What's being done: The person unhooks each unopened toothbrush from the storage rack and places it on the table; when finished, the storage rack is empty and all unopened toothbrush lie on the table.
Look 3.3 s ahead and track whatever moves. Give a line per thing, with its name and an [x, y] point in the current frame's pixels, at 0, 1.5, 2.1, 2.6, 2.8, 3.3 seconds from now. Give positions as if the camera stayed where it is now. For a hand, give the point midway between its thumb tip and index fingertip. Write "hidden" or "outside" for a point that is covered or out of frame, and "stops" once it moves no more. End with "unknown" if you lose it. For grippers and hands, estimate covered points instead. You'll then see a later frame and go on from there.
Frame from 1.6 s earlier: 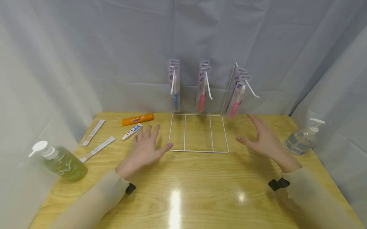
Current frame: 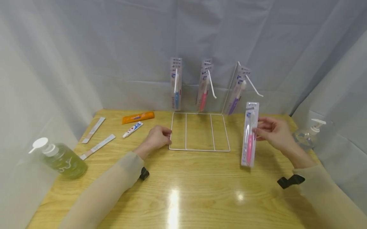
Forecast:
packaged pink toothbrush: [250, 134] [257, 182] stops
packaged purple toothbrush: [237, 92] [237, 92] [237, 92] [237, 92] [239, 91] [254, 98]
right hand: [246, 127] [249, 166] [241, 113] [236, 93] [237, 93] [250, 97]

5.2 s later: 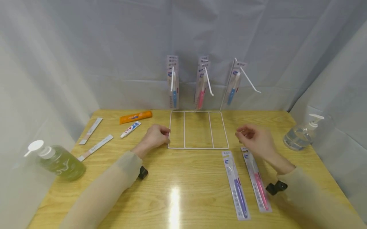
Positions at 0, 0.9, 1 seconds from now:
right hand: [230, 133] [233, 86] [236, 85]

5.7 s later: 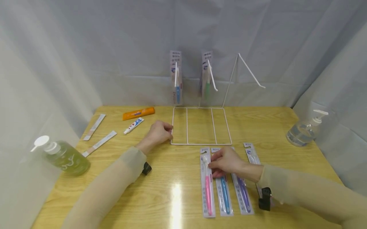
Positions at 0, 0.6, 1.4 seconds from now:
left hand: [168, 132] [169, 131] [196, 87]
right hand: [203, 163] [220, 134] [222, 132]

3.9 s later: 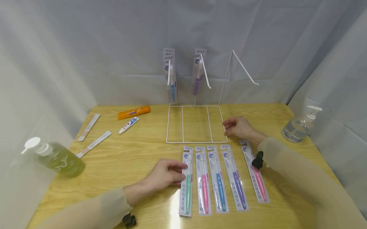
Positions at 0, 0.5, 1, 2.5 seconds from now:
left hand: [182, 171] [182, 172] [180, 155] [197, 76]

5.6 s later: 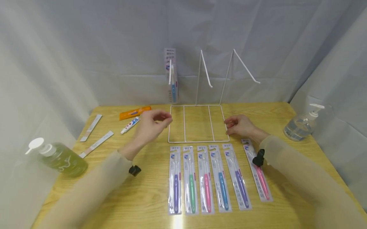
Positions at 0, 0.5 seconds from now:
left hand: [167, 119] [168, 83]

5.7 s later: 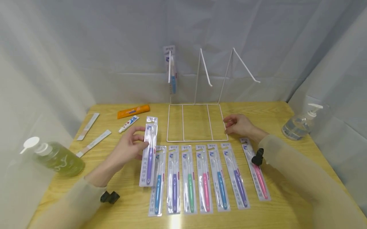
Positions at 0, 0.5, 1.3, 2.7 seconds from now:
packaged purple toothbrush: [149, 151] [141, 173] [142, 177] [142, 177]
left hand: [145, 135] [137, 154] [136, 152] [166, 76]

